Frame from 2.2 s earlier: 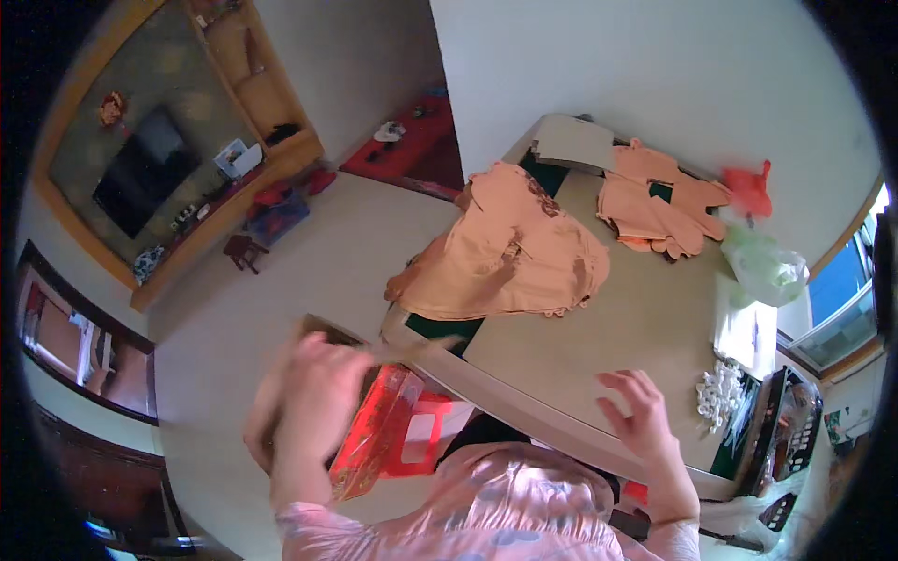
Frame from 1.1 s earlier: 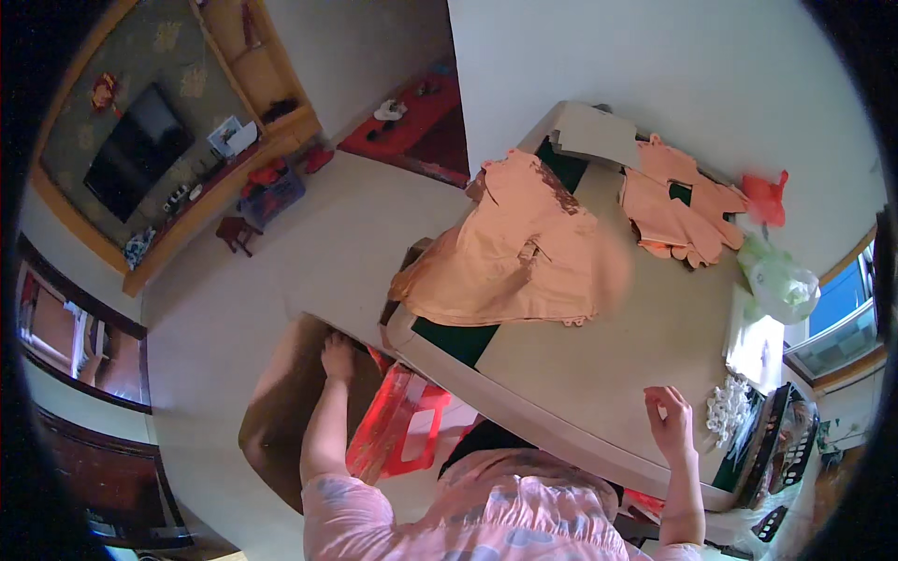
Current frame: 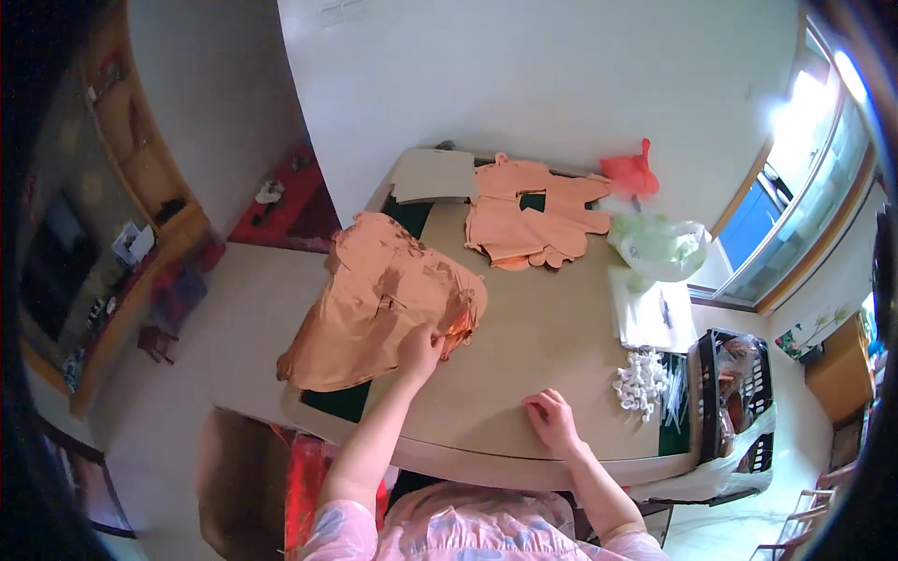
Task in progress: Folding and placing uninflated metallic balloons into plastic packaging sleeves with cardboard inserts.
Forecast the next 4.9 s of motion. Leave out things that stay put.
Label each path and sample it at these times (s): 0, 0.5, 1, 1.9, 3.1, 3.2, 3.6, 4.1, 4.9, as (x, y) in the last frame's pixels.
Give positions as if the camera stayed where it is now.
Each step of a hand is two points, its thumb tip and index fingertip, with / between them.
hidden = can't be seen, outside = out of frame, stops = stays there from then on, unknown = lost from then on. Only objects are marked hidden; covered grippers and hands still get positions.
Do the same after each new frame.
large rose-gold foil balloon with triangular hole: (386, 302) (387, 306) (376, 307) (486, 322) (519, 380) (508, 376) (478, 363) (489, 344) (497, 342)
left hand: (443, 339)/(435, 339) (461, 341)/(457, 338) (334, 309)/(337, 303) (497, 409)/(520, 400) (479, 354)/(473, 353) (448, 345)/(445, 346) (417, 345)/(399, 330) (428, 351)/(411, 331) (444, 350)/(435, 333)
right hand: (531, 408)/(528, 403) (532, 406)/(528, 401) (518, 375)/(512, 369) (565, 391)/(559, 384) (551, 351)/(558, 340) (541, 361)/(552, 348) (529, 357)/(538, 354) (526, 361)/(532, 338) (514, 261)/(515, 254)

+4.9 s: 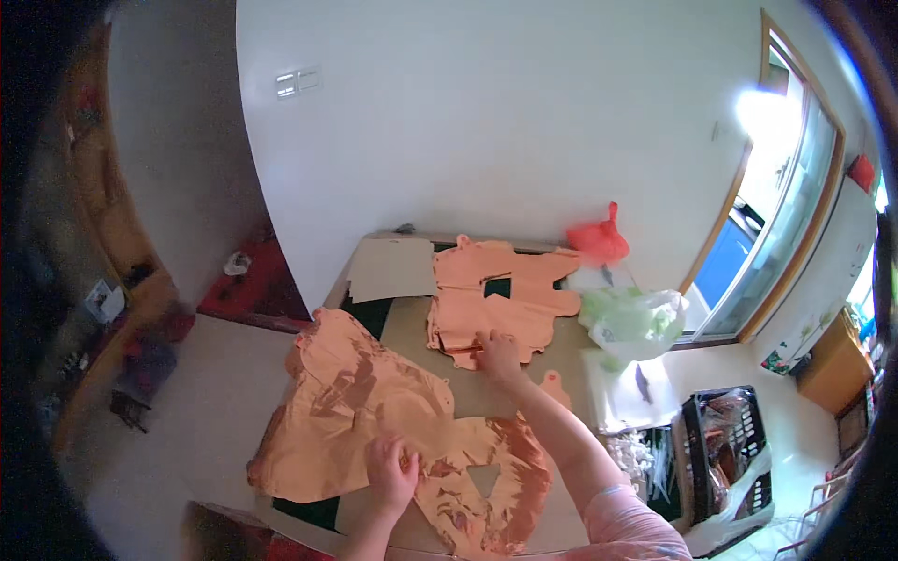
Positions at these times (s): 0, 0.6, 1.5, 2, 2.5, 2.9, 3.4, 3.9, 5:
large rose-gold foil balloon with triangular hole: (466, 449) (439, 451) stops
rose-gold foil balloon: (488, 323) (490, 370) (499, 479) (503, 480) (516, 480) (506, 487) (511, 480) stops
left hand: (412, 456)/(401, 441) (463, 415)/(439, 377) (471, 495)/(462, 486) (487, 523)/(480, 496) (495, 533)/(487, 497) (470, 523)/(462, 489) (480, 525)/(480, 499) (471, 511)/(465, 477) (457, 383)/(462, 367)
right hand: (481, 352)/(482, 344) (537, 358)/(533, 352) (525, 394)/(529, 382) (553, 442)/(557, 422) (532, 479)/(534, 456) (546, 435)/(551, 413) (519, 444)/(516, 421) (517, 455)/(520, 433) (493, 394)/(487, 373)

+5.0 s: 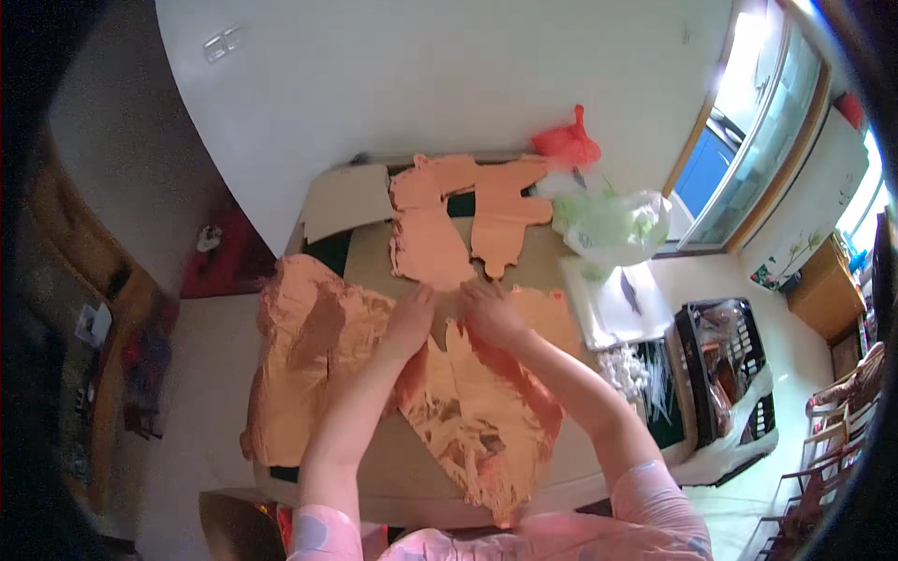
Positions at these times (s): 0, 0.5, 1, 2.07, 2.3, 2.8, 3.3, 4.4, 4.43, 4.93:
rose-gold foil balloon: (428, 234) (423, 230) (423, 234) (425, 246) (442, 214) (458, 288) (475, 345) (499, 387) (501, 388) (496, 396)
left hand: (428, 310)/(431, 292) (431, 290)/(431, 287) (413, 270)/(410, 264) (422, 282)/(420, 277) (413, 265)/(401, 246) (417, 271)/(407, 242) (432, 291)/(455, 283) (489, 485)/(495, 475) (488, 486)/(494, 476) (473, 482)/(488, 455)
right hand: (468, 317)/(459, 295) (450, 293)/(444, 274) (447, 268)/(444, 262) (439, 249)/(443, 244) (457, 200)/(452, 190) (528, 223)/(531, 209) (490, 390)/(471, 353) (533, 323)/(518, 296) (532, 325)/(518, 299) (533, 386)/(534, 363)

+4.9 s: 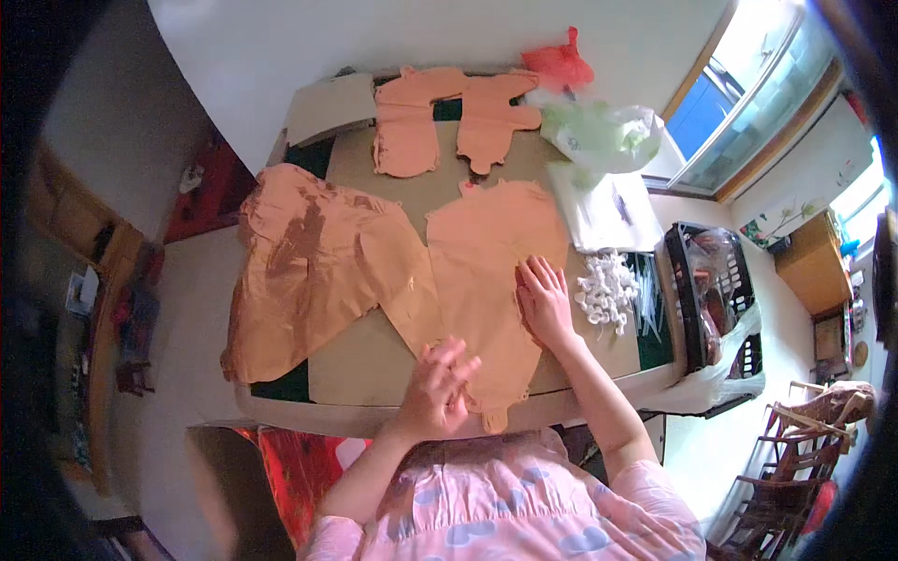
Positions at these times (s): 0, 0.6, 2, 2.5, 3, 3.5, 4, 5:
left hand: (459, 391)/(475, 359) (417, 354)/(414, 327) (418, 343)/(411, 314) (447, 344)/(442, 312) (478, 358)/(478, 328) (479, 360)/(478, 329) (491, 296)/(488, 269) (494, 291)/(485, 261)
right hand: (521, 291)/(523, 266) (516, 296)/(514, 272) (515, 296)/(514, 273) (517, 296)/(515, 273) (533, 292)/(545, 279) (512, 313)/(508, 286) (509, 322)/(505, 293) (514, 197)/(517, 186)

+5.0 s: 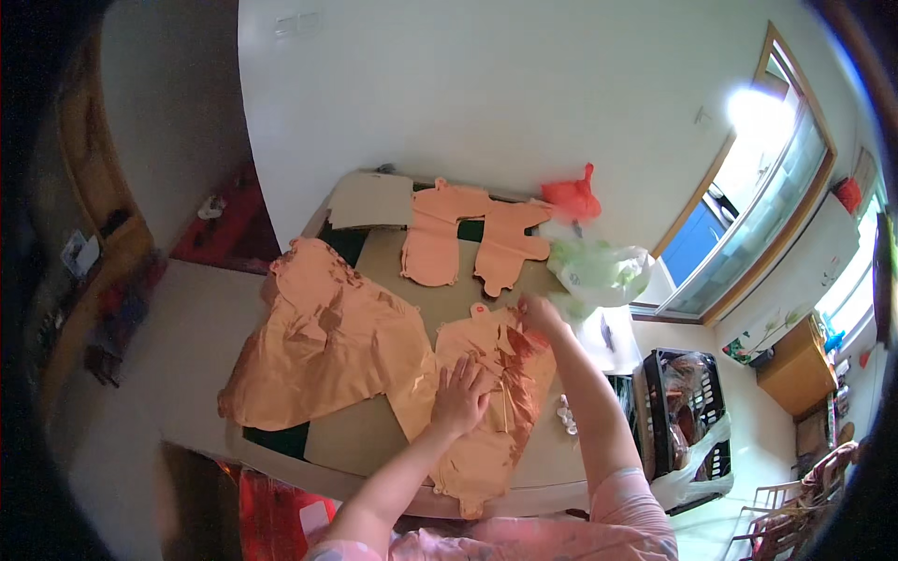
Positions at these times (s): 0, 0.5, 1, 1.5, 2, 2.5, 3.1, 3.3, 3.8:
large rose-gold foil balloon with triangular hole: (414, 390) (414, 390) (414, 390) (414, 390) (414, 390) (414, 390) (515, 388) stops
rose-gold foil balloon: (488, 393) (489, 399) (480, 406) (479, 415) (475, 409) (476, 414) stops
left hand: (486, 397)/(482, 371) (491, 397)/(486, 369) (488, 398)/(483, 370) (486, 396)/(481, 370) (489, 365)/(493, 353) (488, 370)/(485, 351) (485, 388)/(481, 364) stops
right hand: (514, 318)/(518, 308) (514, 324)/(513, 317) (498, 376)/(493, 360) (493, 384)/(490, 363) (491, 386)/(489, 366) (489, 390)/(488, 367) (532, 383)/(543, 377) (537, 379)/(545, 374) (527, 383)/(538, 374)

